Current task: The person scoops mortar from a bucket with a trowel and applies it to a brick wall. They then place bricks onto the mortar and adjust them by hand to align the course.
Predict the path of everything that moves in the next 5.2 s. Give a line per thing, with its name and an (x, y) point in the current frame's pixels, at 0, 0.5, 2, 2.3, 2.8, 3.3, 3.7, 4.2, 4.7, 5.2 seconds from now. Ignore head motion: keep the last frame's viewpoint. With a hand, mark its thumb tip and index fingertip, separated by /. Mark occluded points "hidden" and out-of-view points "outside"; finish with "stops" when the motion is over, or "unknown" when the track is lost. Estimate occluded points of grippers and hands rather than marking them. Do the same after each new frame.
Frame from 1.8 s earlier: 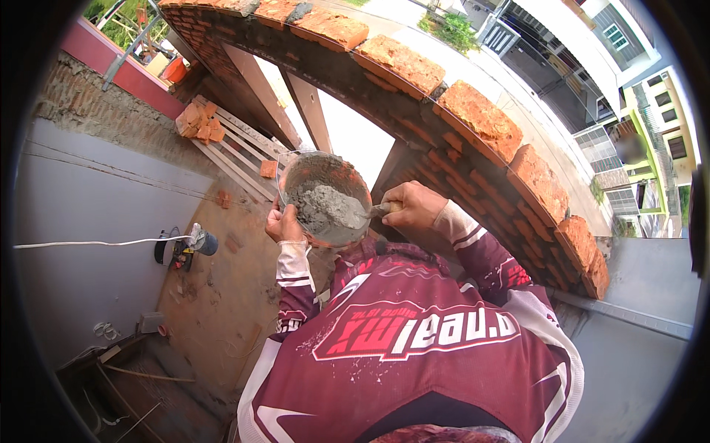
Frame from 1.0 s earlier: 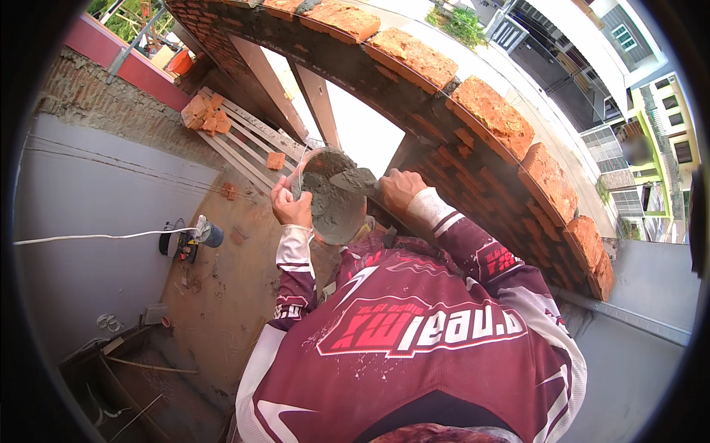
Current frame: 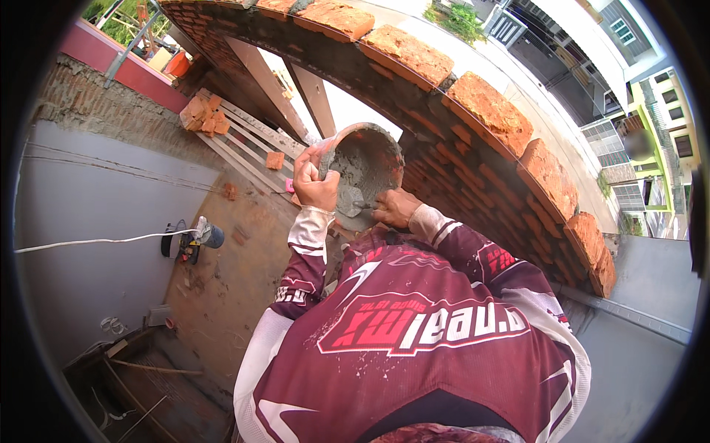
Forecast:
round orange mortar bucket: (359, 175) (327, 194) (370, 172) (375, 169) (381, 176) (396, 182) (394, 188) (399, 204) (359, 223) (323, 219)
pointed steel trowel with wooden handle: (358, 204) (349, 180) (377, 198) (399, 172) (386, 202) (389, 207) (417, 207) (427, 222) (515, 217) (480, 190)
left hand: (329, 171)/(313, 182) (293, 205)/(289, 213) (339, 166)/(325, 175) (350, 168)/(335, 178) (351, 174)/(337, 184) (365, 172)/(350, 181) (359, 177)/(349, 185) (365, 199)/(359, 211) (326, 225)/(323, 233) (298, 226)/(290, 237)
right hand: (376, 213)/(383, 207) (386, 185)/(392, 181) (404, 211)/(405, 205) (410, 195)/(416, 194) (411, 216)/(414, 215) (405, 223)/(414, 219) (434, 224)/(437, 220) (450, 247)/(454, 239) (526, 240)/(529, 235) (490, 213)/(499, 205)

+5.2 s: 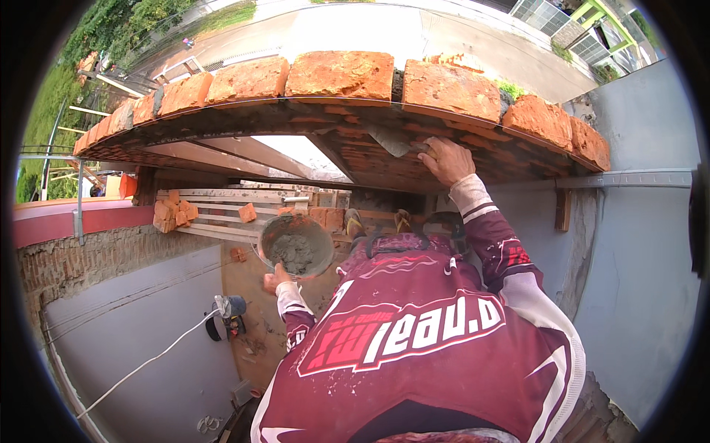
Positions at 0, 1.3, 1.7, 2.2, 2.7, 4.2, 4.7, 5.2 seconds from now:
round orange mortar bucket: (296, 246) (315, 275) (308, 260) (303, 209) (295, 194) (319, 200) (307, 228) (304, 213)
pointed steel trowel with wooden handle: (399, 144) (447, 147) (441, 172) (326, 174) (326, 194) (343, 194) (399, 131) (348, 134)
left hand: (279, 265)/(278, 277) (296, 291)/(299, 297) (292, 273)/(291, 281) (281, 225)/(273, 236) (270, 209)/(262, 220) (290, 219)/(285, 231) (285, 248)/(282, 262) (280, 235)/(276, 248)
right hand: (422, 159)/(428, 145) (478, 172)/(479, 160) (468, 190)/(476, 178) (355, 190)/(357, 183) (356, 200)/(349, 191) (381, 206)/(380, 191) (433, 151)/(437, 141) (382, 153)/(384, 134)

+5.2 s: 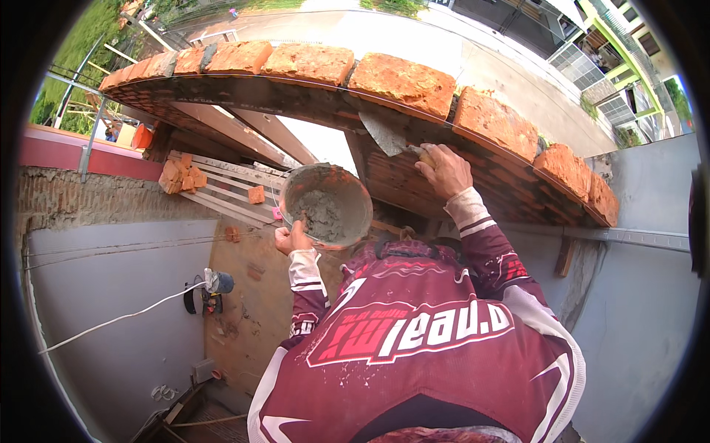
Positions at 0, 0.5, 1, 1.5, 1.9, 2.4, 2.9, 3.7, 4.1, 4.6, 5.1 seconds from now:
round orange mortar bucket: (325, 206) (326, 213) (320, 220) (301, 228) (289, 232) (283, 216) (328, 182) (389, 185) (389, 193) (387, 197) (386, 202)
pointed steel trowel with wooden handle: (393, 140) (431, 146) (349, 163) (333, 149) (313, 121) (369, 121) (408, 134) (456, 166) (409, 178) (400, 204) (408, 182)
left hand: (296, 222)/(289, 234) (301, 227)/(294, 238) (297, 237)/(292, 249) (281, 247)/(277, 260) (270, 252)/(267, 264) (262, 233)/(257, 244) (301, 195)/(292, 204) (362, 192)/(350, 201) (362, 194)/(350, 205) (354, 201)/(345, 211) (356, 207)/(346, 217)
right hand: (420, 166)/(426, 149) (456, 177)/(461, 157) (387, 164)/(387, 150) (364, 169)/(367, 159) (326, 156)/(333, 143) (370, 156)/(379, 143) (408, 165)/(416, 151) (460, 202)/(465, 186) (424, 204)/(422, 197) (420, 215)/(420, 210) (419, 210)/(422, 205)

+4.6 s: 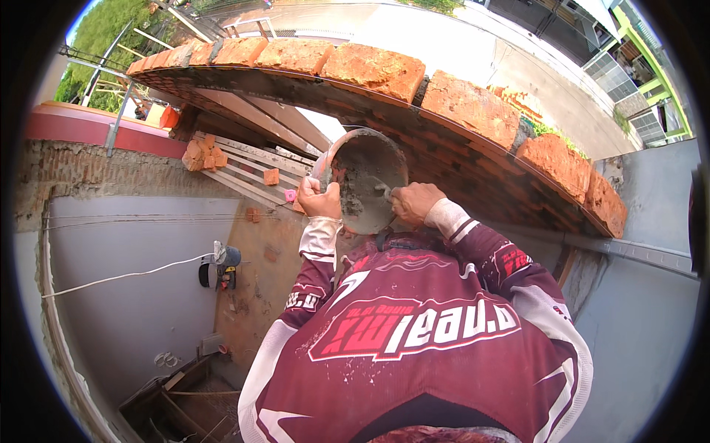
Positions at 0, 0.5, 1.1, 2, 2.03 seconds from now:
pointed steel trowel with wooden handle: (378, 189) (389, 169) (401, 171) (549, 251) (554, 251)
left hand: (330, 182)/(320, 191) (332, 189)/(321, 197) (334, 189)/(323, 196) (353, 191)/(350, 193) (357, 191)/(354, 193)
right hand: (396, 201)/(399, 197) (398, 197)/(404, 193) (404, 206)/(407, 201) (516, 250)/(524, 254) (523, 248)/(530, 254)

